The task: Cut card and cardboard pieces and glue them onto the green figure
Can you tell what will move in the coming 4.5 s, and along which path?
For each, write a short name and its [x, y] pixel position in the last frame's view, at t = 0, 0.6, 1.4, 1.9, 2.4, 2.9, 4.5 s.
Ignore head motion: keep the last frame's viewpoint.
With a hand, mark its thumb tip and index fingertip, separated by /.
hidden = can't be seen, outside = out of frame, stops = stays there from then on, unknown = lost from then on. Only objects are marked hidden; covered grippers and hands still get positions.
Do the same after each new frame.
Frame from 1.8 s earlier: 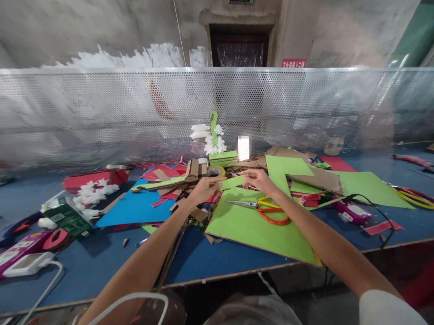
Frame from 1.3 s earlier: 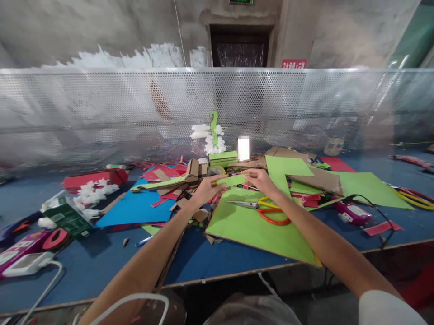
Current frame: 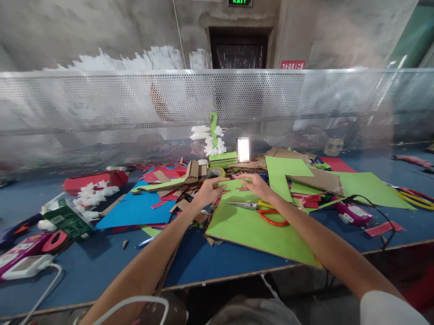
small green card strip: [231, 185] [231, 188] [236, 194] stops
green curled figure with cardboard base: [173, 182] [173, 182] [173, 183] [176, 165] [204, 162] [195, 174] [190, 183]
left hand: [231, 188]/[231, 181] [227, 188]/[227, 185] [180, 177]/[180, 180] [186, 163]/[181, 159] [211, 173]/[206, 161] [214, 180]/[212, 192] [218, 176]/[210, 187]
right hand: [239, 182]/[235, 181] [238, 187]/[234, 186] [242, 190]/[237, 192] [237, 184]/[234, 182] [247, 170]/[247, 169] [241, 175]/[239, 175] [244, 177]/[246, 174]

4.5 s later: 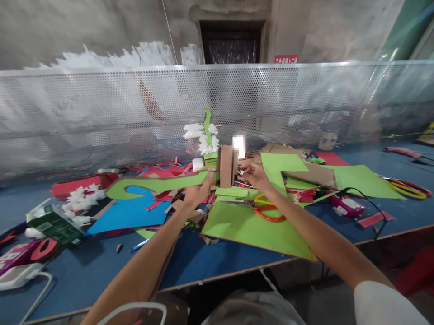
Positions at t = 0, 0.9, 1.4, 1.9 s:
green curled figure with cardboard base: [183, 182] [183, 180] [174, 179] [174, 180]
left hand: [213, 174]/[205, 186] [208, 168]/[205, 187] [191, 161]/[194, 177] [202, 165]/[203, 184]
right hand: [239, 174]/[242, 171] [232, 178]/[238, 183] [233, 183]/[236, 185] [235, 176]/[234, 176]

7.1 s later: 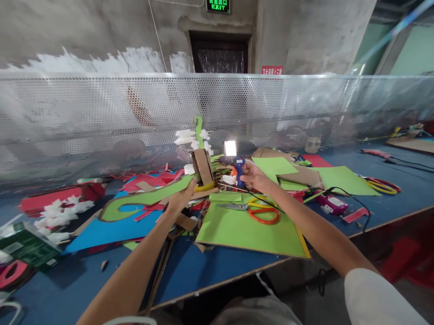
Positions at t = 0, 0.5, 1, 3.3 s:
green curled figure with cardboard base: hidden [170, 193] [172, 192] [183, 195]
blue hot glue gun: [235, 165] [245, 161] [245, 152] [245, 162]
right hand: [239, 179]/[239, 167] [237, 166]/[237, 171] [240, 155]/[240, 163] [239, 164]/[245, 175]

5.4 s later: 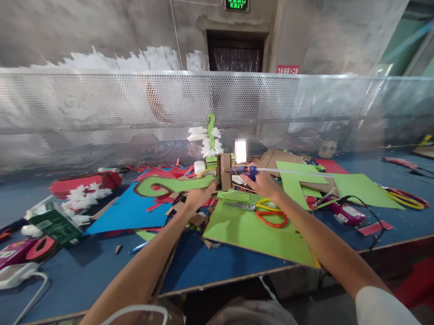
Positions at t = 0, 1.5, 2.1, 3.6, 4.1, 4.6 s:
green curled figure with cardboard base: [188, 184] [181, 181] [179, 180] [184, 184] [188, 188] [189, 188]
blue hot glue gun: [247, 171] [243, 179] [244, 179] [248, 174] [255, 167] [256, 165]
left hand: [215, 181]/[214, 181] [210, 177]/[207, 184] [208, 177]/[203, 187] [213, 180]/[209, 184] [218, 184]/[215, 180] [218, 184]/[215, 181]
right hand: [242, 175]/[247, 176] [240, 186]/[243, 182] [240, 183]/[247, 183] [242, 178]/[251, 176] [249, 170]/[254, 170] [250, 168]/[256, 168]

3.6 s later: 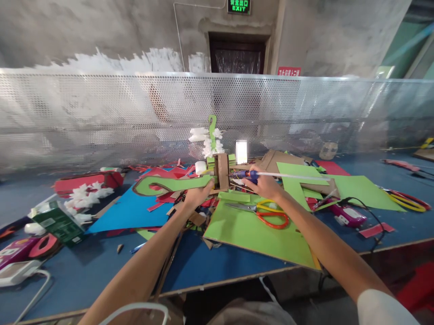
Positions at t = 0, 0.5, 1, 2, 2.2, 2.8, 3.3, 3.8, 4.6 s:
green curled figure with cardboard base: [186, 184] [190, 188] [190, 188] [191, 188] [191, 188] [194, 190] [193, 188] [191, 188] [190, 186]
blue hot glue gun: [249, 175] [256, 168] [258, 166] [256, 168] [257, 165] [255, 167] [251, 172] [255, 167] [245, 177]
left hand: [214, 181]/[210, 184] [219, 184]/[216, 180] [219, 185]/[216, 181] [219, 183]/[218, 180] [220, 183]/[219, 179] [221, 185]/[221, 182] [219, 184]/[220, 181] [218, 183]/[218, 180] [217, 182]/[217, 177]
right hand: [243, 179]/[252, 177] [250, 171]/[256, 170] [251, 169]/[257, 169] [250, 171]/[255, 170] [252, 168]/[258, 170] [249, 170]/[256, 171] [245, 174]/[250, 174] [249, 170]/[255, 170] [241, 179]/[248, 178]

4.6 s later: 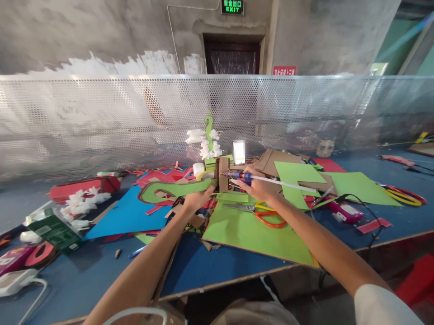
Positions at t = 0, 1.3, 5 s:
right hand: [239, 179]/[245, 178] [236, 184]/[243, 184] [234, 188]/[242, 185]

